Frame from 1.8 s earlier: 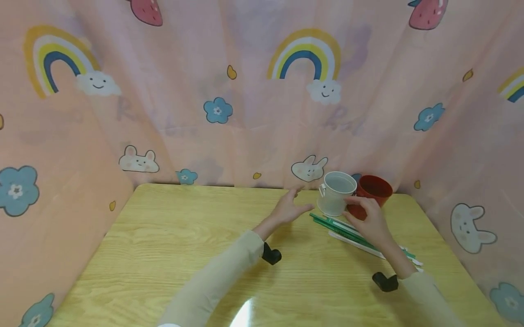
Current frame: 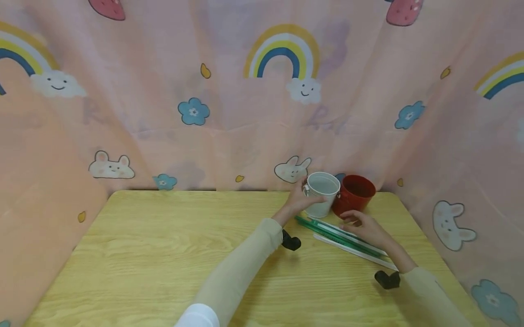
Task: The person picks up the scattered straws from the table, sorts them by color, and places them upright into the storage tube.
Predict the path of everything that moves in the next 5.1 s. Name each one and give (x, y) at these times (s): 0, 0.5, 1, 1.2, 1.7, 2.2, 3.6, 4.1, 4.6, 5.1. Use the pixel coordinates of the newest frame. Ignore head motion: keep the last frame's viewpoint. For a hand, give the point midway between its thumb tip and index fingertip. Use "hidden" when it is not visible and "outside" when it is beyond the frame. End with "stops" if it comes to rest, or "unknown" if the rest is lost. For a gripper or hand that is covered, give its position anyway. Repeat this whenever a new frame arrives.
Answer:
white paper-wrapped straw with printed text: (348, 234) (348, 234) (348, 234) (348, 234) (349, 234) (349, 233) (363, 214) (368, 196) (364, 179) (361, 165)
right hand: (346, 220) (348, 225) (344, 227) (343, 227) (344, 229) (347, 229) (367, 211) (372, 191) (369, 174) (367, 161)

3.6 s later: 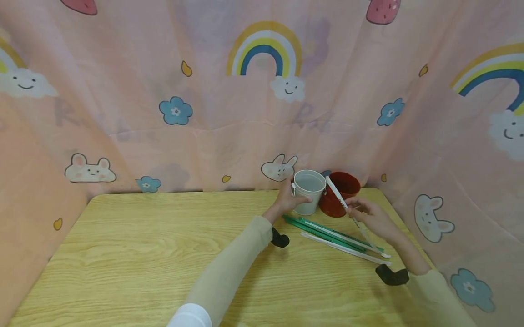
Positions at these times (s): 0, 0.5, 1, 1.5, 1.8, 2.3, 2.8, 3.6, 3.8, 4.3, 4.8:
white paper-wrapped straw with printed text: (348, 210) (352, 192) (348, 176) (345, 162) (345, 156) (340, 157) (331, 167) (321, 176) (320, 177) (322, 176) (322, 172)
right hand: (352, 207) (357, 187) (353, 170) (351, 158) (351, 152) (347, 153) (337, 165) (327, 176) (326, 177) (328, 177) (331, 178)

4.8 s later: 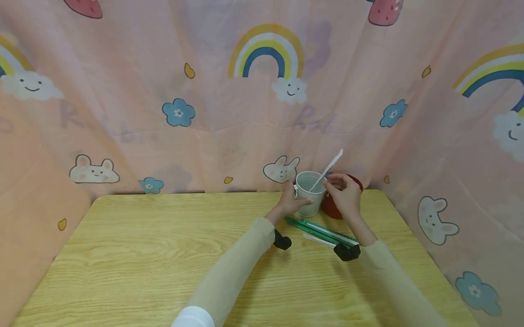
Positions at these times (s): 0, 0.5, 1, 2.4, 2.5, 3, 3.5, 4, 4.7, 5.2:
white straw in wide paper wrapper: (346, 250) (346, 250) (346, 250) (346, 250) (346, 250) (348, 250) (348, 251) (351, 247) (352, 233) (349, 220)
right hand: (333, 179) (335, 188) (335, 204) (337, 236) (337, 238) (338, 242) (337, 242) (343, 240) (347, 224) (348, 209)

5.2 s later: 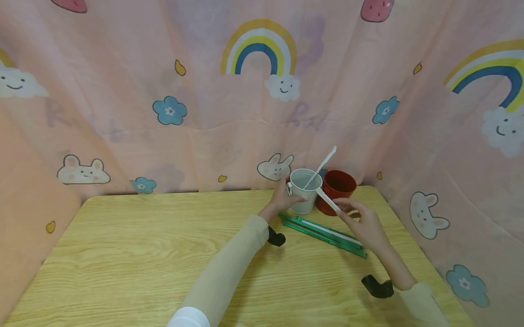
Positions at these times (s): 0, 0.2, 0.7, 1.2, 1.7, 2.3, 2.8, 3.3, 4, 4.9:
white straw in wide paper wrapper: (343, 216) (342, 209) (342, 190) (342, 170) (341, 158) (329, 166) (322, 169) stops
right hand: (342, 206) (343, 200) (348, 182) (351, 162) (351, 155) (338, 164) (333, 165) (330, 168) (343, 167) (335, 196)

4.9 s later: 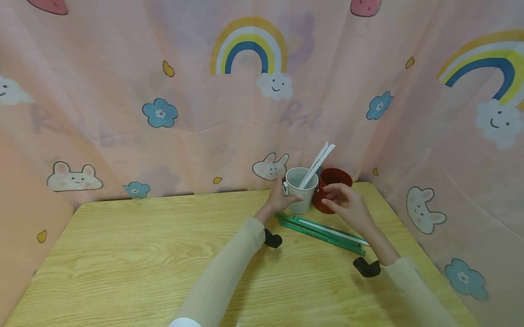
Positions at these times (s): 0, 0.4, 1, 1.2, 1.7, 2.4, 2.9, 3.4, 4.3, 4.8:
thin white paper-wrapped straw: (336, 233) (336, 233) (336, 233) (336, 233) (336, 233) (336, 233) (335, 234) (334, 234) (340, 234) (348, 229)
right hand: (331, 195) (334, 203) (336, 217) (336, 221) (336, 227) (335, 229) (334, 230) (333, 230) (336, 230) (344, 226)

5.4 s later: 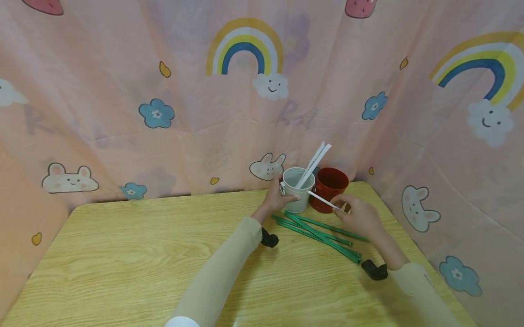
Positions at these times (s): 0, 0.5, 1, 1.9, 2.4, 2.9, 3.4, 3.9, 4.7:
thin white paper-wrapped straw: (341, 211) (341, 190) (336, 170) (327, 152) (322, 162) (314, 169) (316, 174) (314, 169) (314, 169)
right hand: (339, 207) (340, 184) (341, 165) (334, 150) (330, 159) (321, 169) (324, 173) (331, 169) (339, 173)

